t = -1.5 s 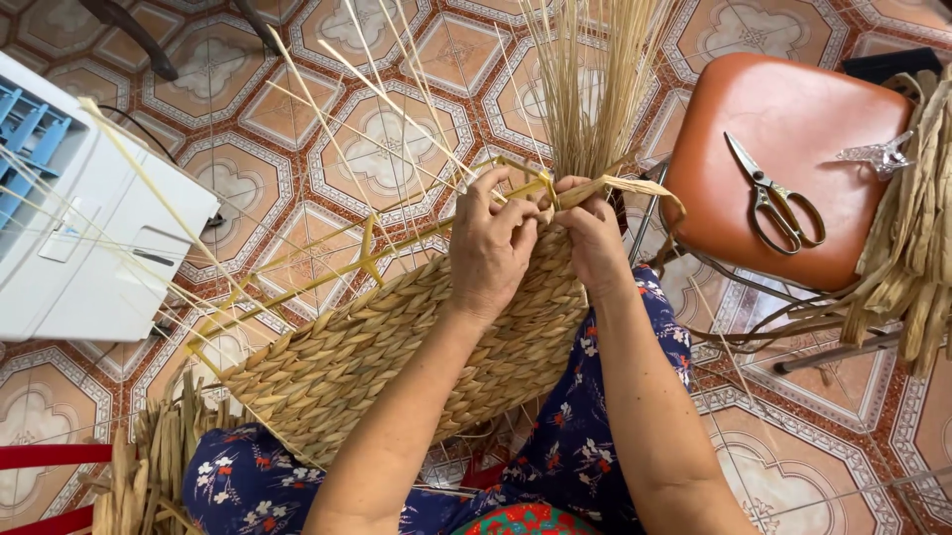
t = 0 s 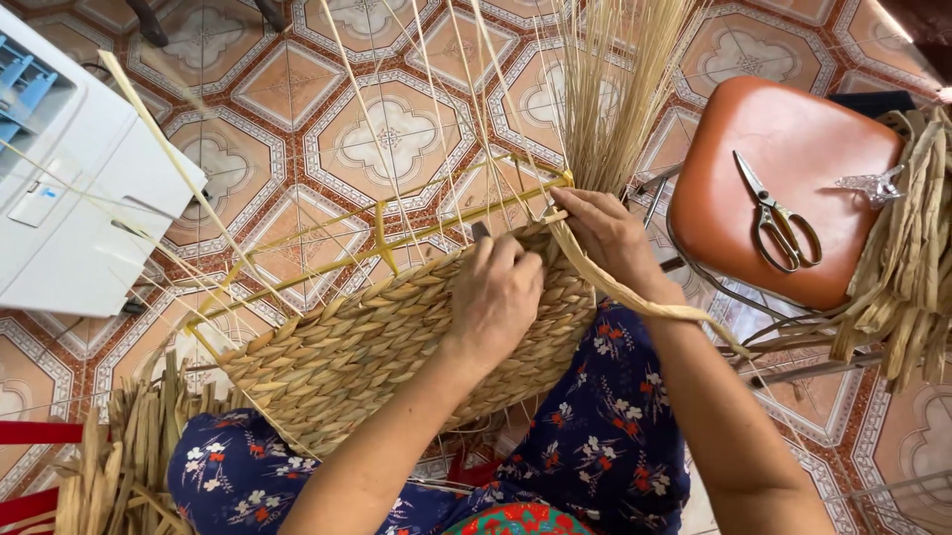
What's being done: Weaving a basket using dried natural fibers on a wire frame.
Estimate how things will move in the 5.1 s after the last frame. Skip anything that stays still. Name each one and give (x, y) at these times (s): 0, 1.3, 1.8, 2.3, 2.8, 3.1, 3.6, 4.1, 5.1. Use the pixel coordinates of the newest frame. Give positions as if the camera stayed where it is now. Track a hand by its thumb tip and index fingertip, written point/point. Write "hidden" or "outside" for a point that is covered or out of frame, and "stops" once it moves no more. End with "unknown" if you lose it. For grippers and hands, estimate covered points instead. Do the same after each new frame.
long dried fiber strand: (640, 303) (198, 376) (343, 319) (368, 326) (405, 317) (391, 336) (370, 375) (498, 285) (430, 302)
short pale fiber strand: (550, 220) (531, 308) (526, 311) (531, 304) (544, 223) (498, 210) hidden hidden hidden
left hand: (536, 271)/(531, 268) (383, 232)/(229, 228) (530, 218)/(526, 202) (530, 227)/(523, 225) (516, 244)/(531, 221) (516, 211)/(499, 198) (544, 218)/(544, 218) (488, 236)/(482, 229) (436, 209)/(476, 216)
right hand: (563, 223)/(555, 190) (549, 206)/(542, 198) (543, 228)/(543, 205) (571, 204)/(573, 197) (583, 196)/(574, 196) (534, 211)/(537, 200) (546, 199)/(545, 196) (529, 204)/(531, 196) (524, 215)/(522, 206)

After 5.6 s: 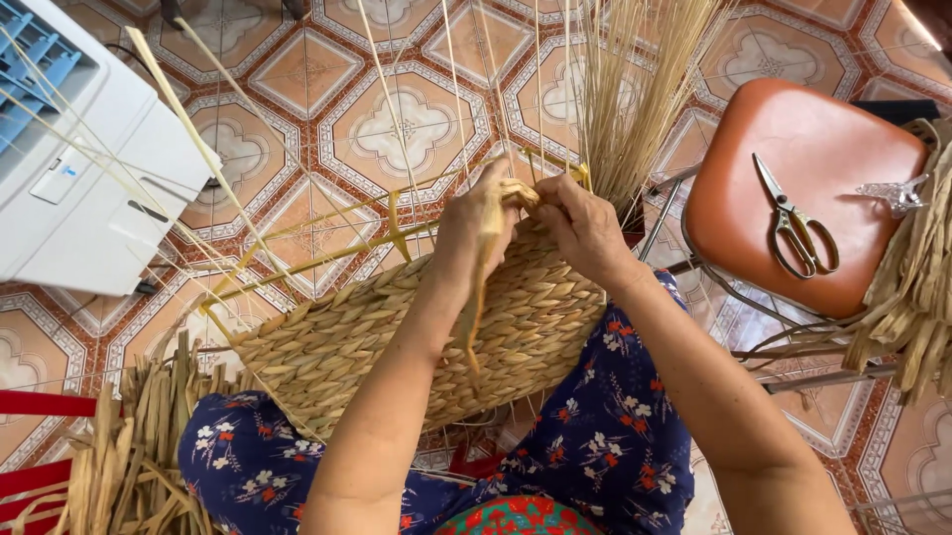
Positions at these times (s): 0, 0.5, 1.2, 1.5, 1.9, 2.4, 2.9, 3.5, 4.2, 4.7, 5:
long dried fiber strand: (483, 260) (337, 263) (386, 330) (371, 342) (361, 374) (373, 380) (456, 310) (443, 330) (429, 350) (336, 304) (424, 229)
left hand: (512, 207)/(510, 163) (445, 283)/(373, 200) (517, 290)/(500, 223) (482, 251)/(480, 243) (486, 220)/(503, 203) (522, 270)/(522, 258) (449, 252)/(440, 250) (149, 456)/(150, 441) (488, 281)/(479, 226) (446, 253)/(429, 226) (476, 243)/(475, 248)
right hand: (543, 208)/(543, 192) (518, 214)/(519, 207) (521, 206)/(529, 197) (516, 235)/(511, 210) (513, 216)/(508, 206) (510, 219)/(506, 210) (506, 213)/(512, 204) (599, 187)/(592, 179) (556, 214)/(549, 205) (490, 229)/(490, 218) (499, 221)/(500, 211)

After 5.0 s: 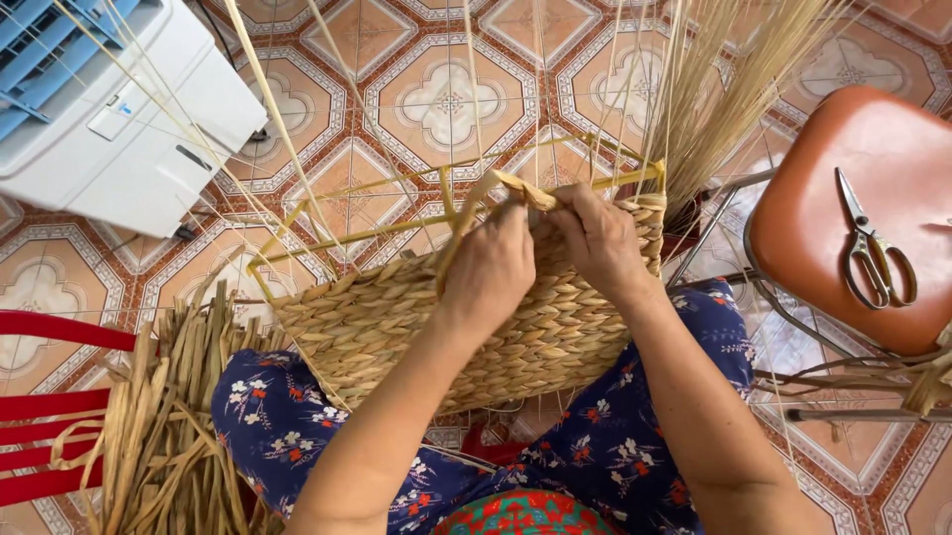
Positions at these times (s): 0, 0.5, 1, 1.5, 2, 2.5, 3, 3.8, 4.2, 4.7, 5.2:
woven basket on yellow wire frame: (469, 303) (472, 297) (469, 302) (472, 300) (472, 304) (473, 302) (478, 303) (535, 288) (531, 289) (501, 307) (481, 306)
long dried fiber strand: (469, 208) (415, 226) (320, 247) (417, 301) (502, 213) (473, 297) (494, 248) (431, 325) stops
second long dried fiber strand: hidden hidden hidden hidden hidden hidden hidden (146, 366) (153, 362) (146, 352) (228, 343)
left hand: (528, 229)/(525, 234) (482, 179)/(515, 149) (468, 255)/(432, 204) (507, 258)/(512, 232) (501, 224)/(513, 184) (503, 233)/(486, 206) (474, 245)/(473, 238) (168, 383)/(165, 382) (172, 390)/(165, 388) (160, 371)/(156, 370) (50, 334)/(39, 326)
right hand: (557, 209)/(560, 199) (545, 194)/(541, 185) (536, 218)/(531, 201) (580, 194)/(572, 191) (527, 215)/(528, 205) (515, 217)/(510, 209) (524, 209)/(528, 204) (730, 193)/(707, 192) (713, 194)/(697, 199) (695, 203)/(692, 198) (680, 204)/(673, 197)

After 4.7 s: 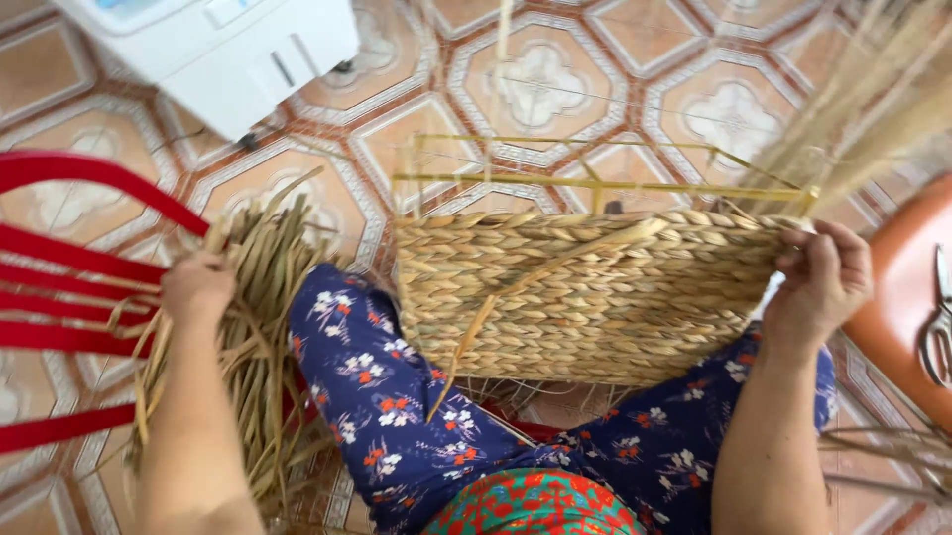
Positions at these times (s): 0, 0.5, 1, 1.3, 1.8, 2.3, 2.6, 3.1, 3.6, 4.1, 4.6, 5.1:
woven basket on yellow wire frame: (580, 290) (577, 281) (598, 278) (594, 275) (597, 277) (592, 274) (595, 274) (587, 278) (599, 274) (592, 278) stops
long dried fiber strand: (503, 293) (503, 293) (505, 262) (499, 265) (507, 247) (490, 270) (453, 296) (628, 291) (497, 195) (471, 263) (398, 297) (438, 263)
second long dried fiber strand: (213, 242) (318, 252) (503, 269) (411, 303) (404, 287) (396, 304) (387, 317) (387, 326) (388, 332) (380, 336) (387, 324) (392, 356)
left hand: (222, 265)/(217, 262) (233, 184)/(224, 173) (682, 233)/(686, 218) (661, 216)/(670, 205) (658, 213)/(648, 205) (615, 223)/(626, 206) (588, 221)/(575, 227) (652, 192)/(644, 180) (592, 237)/(575, 188) (620, 254)/(612, 214) (593, 229)/(581, 211) (582, 235)/(577, 218)
right hand: (826, 235)/(824, 229) (826, 231)/(821, 222) (681, 218)/(690, 207) (679, 240)/(689, 236) (679, 246)/(686, 239) (690, 192)/(684, 197) (644, 216)/(646, 191) (657, 202)/(657, 192) (633, 208)/(629, 197) (646, 198)/(653, 185) (607, 214)/(609, 202) (621, 202)/(633, 190)

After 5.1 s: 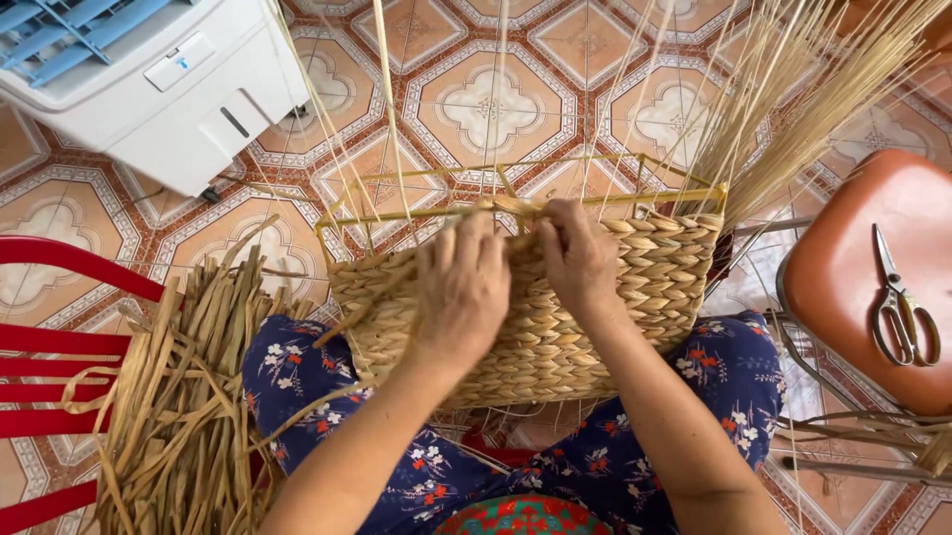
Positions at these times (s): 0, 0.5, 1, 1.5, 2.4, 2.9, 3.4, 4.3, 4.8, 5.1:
long dried fiber strand: (379, 297) (507, 304) (517, 295) (516, 303) (515, 310) (515, 313) (523, 305) (523, 305) (523, 305) (509, 255)
second long dried fiber strand: (327, 398) (302, 219) (477, 381) (596, 354) (635, 308) (629, 301) (453, 257) (330, 303) (362, 355) (373, 344)
left hand: (505, 257)/(497, 241) (437, 262)/(406, 227) (512, 212)/(513, 210) (489, 216)/(487, 221) (516, 239)/(494, 229) (484, 259)/(473, 259) (412, 254)/(419, 251) (297, 297)/(306, 293) (539, 362)/(501, 285) (498, 269)/(511, 257)
right hand: (541, 221)/(549, 208) (539, 245)/(531, 212) (532, 247)/(530, 215) (532, 223)/(535, 206) (540, 228)/(550, 217) (544, 226)/(550, 218) (796, 217)/(801, 202) (748, 196)/(718, 195) (704, 201)/(695, 194) (572, 238)/(562, 207)

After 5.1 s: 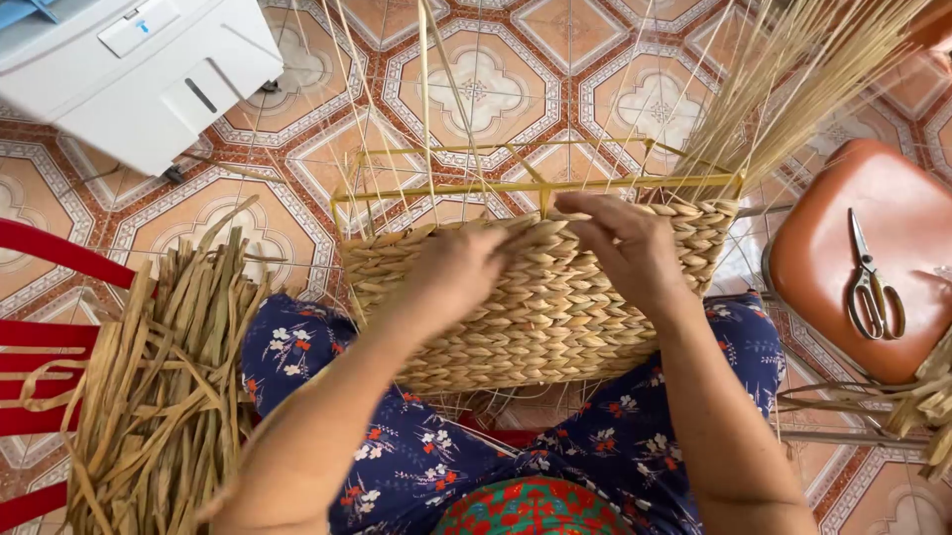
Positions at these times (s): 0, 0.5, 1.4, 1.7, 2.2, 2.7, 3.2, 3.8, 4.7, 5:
long dried fiber strand: (513, 242) (346, 156) (365, 249) (474, 229) (318, 270) (336, 325) (443, 257) (436, 261) (493, 157) (389, 180)
second long dried fiber strand: (372, 334) (333, 361) (332, 372) (368, 320) (394, 232) (420, 182) (291, 259) (398, 232) (440, 245) (446, 237)
left hand: (500, 258)/(512, 246) (497, 235)/(491, 228) (483, 264)/(467, 221) (458, 241)/(460, 225) (473, 234)/(466, 213) (488, 191)/(481, 175) (349, 222)/(351, 149) (429, 256)/(396, 210) (471, 190)/(482, 185) (455, 221)/(455, 207)
right hand: (576, 226)/(566, 195) (521, 206)/(523, 193) (511, 201)/(518, 188) (502, 225)/(499, 206) (499, 206)/(505, 190) (516, 202)/(509, 188) (483, 204)/(482, 199) (483, 192)/(493, 186) (497, 203)/(492, 189) (468, 197)/(468, 194)

